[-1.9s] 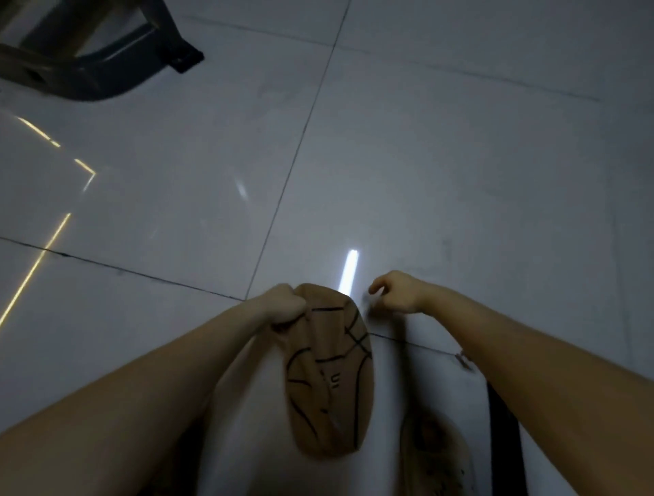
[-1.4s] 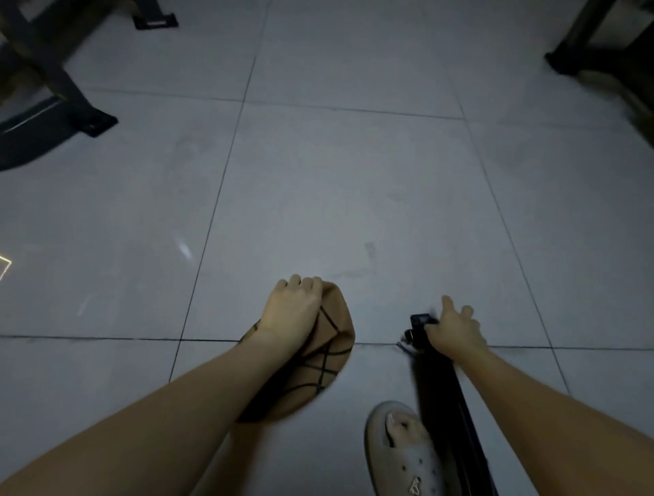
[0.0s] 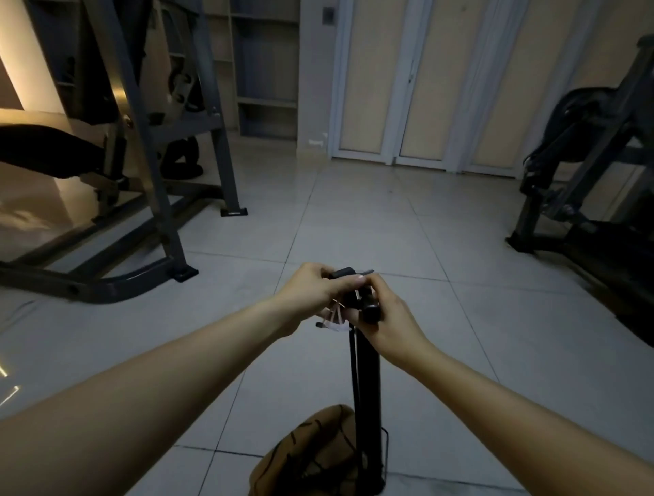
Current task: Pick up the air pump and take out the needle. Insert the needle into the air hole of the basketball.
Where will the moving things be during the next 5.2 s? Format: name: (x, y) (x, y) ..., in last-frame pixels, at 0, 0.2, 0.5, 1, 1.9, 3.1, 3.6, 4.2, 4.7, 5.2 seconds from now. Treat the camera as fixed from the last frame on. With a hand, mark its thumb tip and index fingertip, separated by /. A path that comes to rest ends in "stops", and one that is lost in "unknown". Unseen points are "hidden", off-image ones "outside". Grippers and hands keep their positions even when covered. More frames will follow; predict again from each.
deflated brown basketball: (312, 458) (312, 458) (312, 458) (312, 458) (312, 458) (312, 458) (312, 458) (319, 418) (345, 368) (365, 356)
black air pump: (368, 394) (373, 379) (368, 370) (335, 365) (376, 414) (418, 490) (420, 479) stops
thin metal inflation needle: hidden hidden hidden hidden (375, 270) (354, 387) (337, 376) (346, 350) (369, 311) hidden
left hand: (363, 279)/(357, 291) (337, 280)/(332, 294) (323, 291)/(325, 293) (324, 291)/(330, 297) (370, 255)/(370, 273) (350, 397)/(351, 398) (335, 386)/(329, 385) (306, 376)/(304, 382) (334, 307)/(326, 298) (333, 352)/(338, 344)
right hand: (345, 308)/(351, 288) (349, 284)/(351, 274) (348, 288)/(348, 276) (326, 282)/(332, 273) (358, 327)/(351, 313) (399, 418)/(411, 417) (336, 381)/(333, 386) (350, 355)/(346, 365) (371, 313)/(366, 327) (394, 327)/(388, 329)

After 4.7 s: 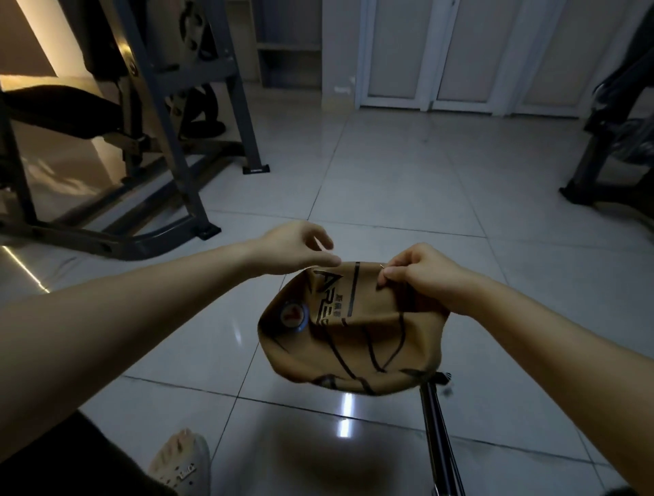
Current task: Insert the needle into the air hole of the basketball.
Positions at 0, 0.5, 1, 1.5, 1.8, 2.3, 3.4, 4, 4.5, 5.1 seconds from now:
deflated brown basketball: (349, 327) (374, 316) (313, 317) (324, 314) (327, 309) (347, 360) (369, 388) (375, 369) (372, 371) (311, 368)
thin metal inflation needle: (382, 266) hidden hidden hidden hidden hidden (380, 333) (376, 297) (406, 285) (374, 378)
left hand: (342, 260)/(334, 251) (339, 309)/(345, 301) (311, 244)/(318, 250) (303, 235)/(306, 243) (281, 247)/(276, 250) (346, 316)/(329, 318) (366, 389)/(365, 348) (369, 371)/(362, 347) (397, 362)/(367, 346) (334, 403)/(338, 397)
right hand: (385, 268)/(378, 284) (414, 284)/(407, 286) (413, 265)/(401, 271) (402, 263)/(390, 268) (390, 270)/(386, 280) (391, 340)/(380, 338) (381, 350)/(375, 350) (382, 294)/(375, 311) (414, 291)/(400, 302) (376, 377)/(380, 388)

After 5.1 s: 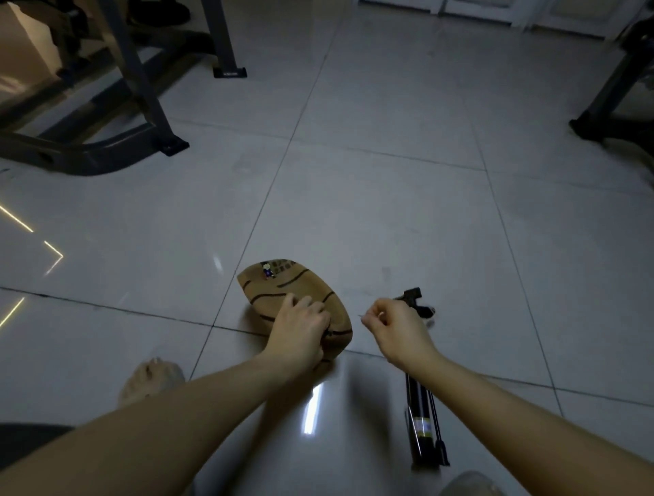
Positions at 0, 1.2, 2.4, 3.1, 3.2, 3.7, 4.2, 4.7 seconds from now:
deflated brown basketball: (291, 302) (323, 318) (326, 320) (326, 319) stops
thin metal inflation needle: (361, 315) (370, 363) (369, 368) (370, 366) (370, 368) (370, 368) (370, 362) (369, 358)
left hand: (315, 338)/(320, 332) (356, 360)/(355, 353) (365, 363)/(352, 363) (364, 362)/(353, 359) (359, 365)/(353, 362) (366, 362)/(356, 361) (370, 359)/(358, 356) (361, 362)/(354, 355)
right hand: (363, 314)/(366, 325) (375, 367)/(372, 371) (370, 370)/(369, 376) (373, 362)/(372, 378) (375, 366)/(371, 379) (375, 367)/(370, 382) (376, 363)/(371, 381) (372, 360)/(367, 367)

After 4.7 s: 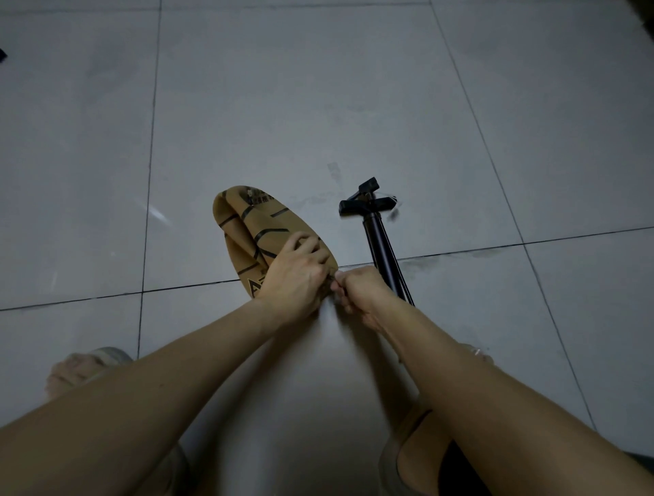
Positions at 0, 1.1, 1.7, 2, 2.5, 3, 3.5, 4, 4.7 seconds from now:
thin metal inflation needle: (334, 276) (337, 270) hidden hidden hidden hidden hidden hidden (333, 261)
left hand: (325, 284)/(315, 279) (321, 270)/(311, 274) (324, 265)/(319, 271) (330, 260)/(323, 267) (318, 254)/(317, 249) (326, 265)/(311, 256) (323, 263)/(315, 261) stops
right hand: (338, 276)/(333, 286) (338, 273)/(343, 286) (339, 281)/(337, 283) (337, 270)/(332, 284) (337, 270)/(333, 276) (338, 260)/(336, 276) (334, 258)/(335, 275) (333, 257)/(333, 274) (336, 253)/(338, 275)

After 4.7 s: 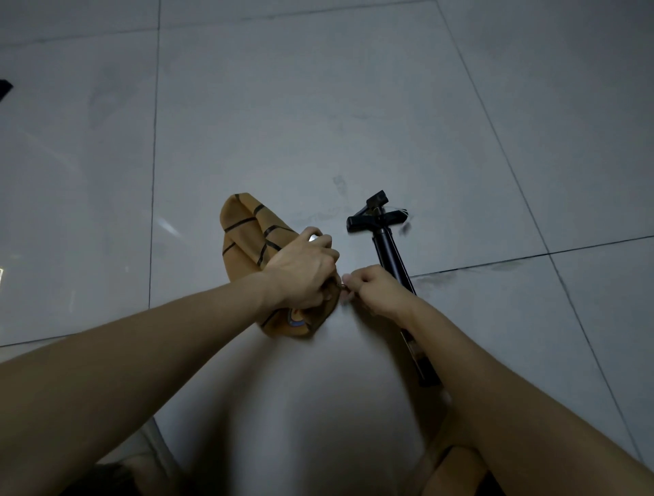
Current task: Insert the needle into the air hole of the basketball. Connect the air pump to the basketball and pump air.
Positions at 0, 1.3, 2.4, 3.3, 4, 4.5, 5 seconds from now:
deflated brown basketball: (271, 261) (268, 259) (267, 257) (265, 254) (263, 256) (264, 254) (264, 240)
black air pump: (400, 283) (400, 283) (400, 283) (400, 283) (400, 283) (400, 283) (404, 296)
thin metal inflation needle: (342, 284) (339, 279) (340, 277) (338, 273) (341, 278) (340, 271) (337, 233)
left hand: (327, 287)/(322, 283) (327, 283)/(322, 280) (324, 282)/(321, 280) (329, 278)/(322, 274) (324, 280)/(323, 277) (327, 276)/(316, 273) (333, 242)/(318, 232)
right hand: (345, 276)/(348, 299) (342, 284)/(340, 293) (344, 280)/(345, 294) (340, 276)/(346, 290) (340, 271)/(341, 290) (342, 271)/(349, 287) (376, 221)/(386, 217)

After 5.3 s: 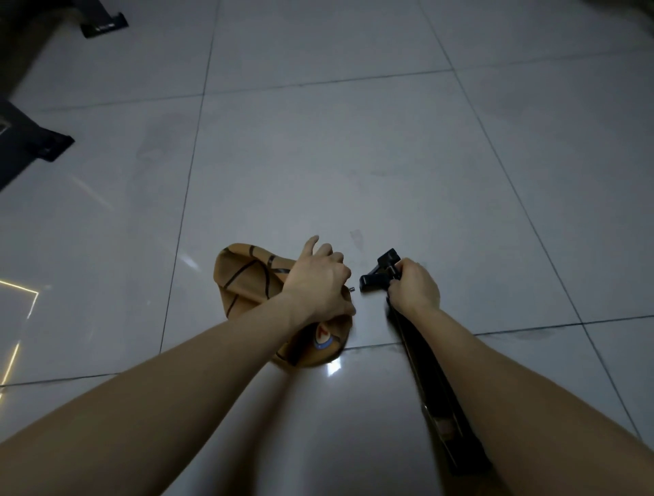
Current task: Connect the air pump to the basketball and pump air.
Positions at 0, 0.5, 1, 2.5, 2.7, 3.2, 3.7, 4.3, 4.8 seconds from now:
deflated brown basketball: (280, 297) (284, 319) (284, 319) (274, 304) (274, 304) (274, 301) stops
black air pump: (427, 363) (429, 353) (440, 368) (443, 341) (443, 341) (444, 346) (447, 348) (440, 337) (376, 282)
left hand: (357, 305)/(342, 277) (387, 280)/(388, 262) (415, 241)/(393, 264) (341, 303)/(338, 292) (342, 296)/(336, 290) (337, 292)/(329, 296) (338, 296)/(329, 298) (340, 297)/(330, 296) (344, 294)/(335, 294)
right hand: (397, 281)/(396, 272) (414, 269)/(407, 270) (401, 258)/(410, 269) (373, 300)/(369, 315) (371, 296)/(362, 311) (366, 307)/(374, 271) (366, 307)/(376, 287) (367, 301)/(380, 286) (367, 296)/(378, 280)

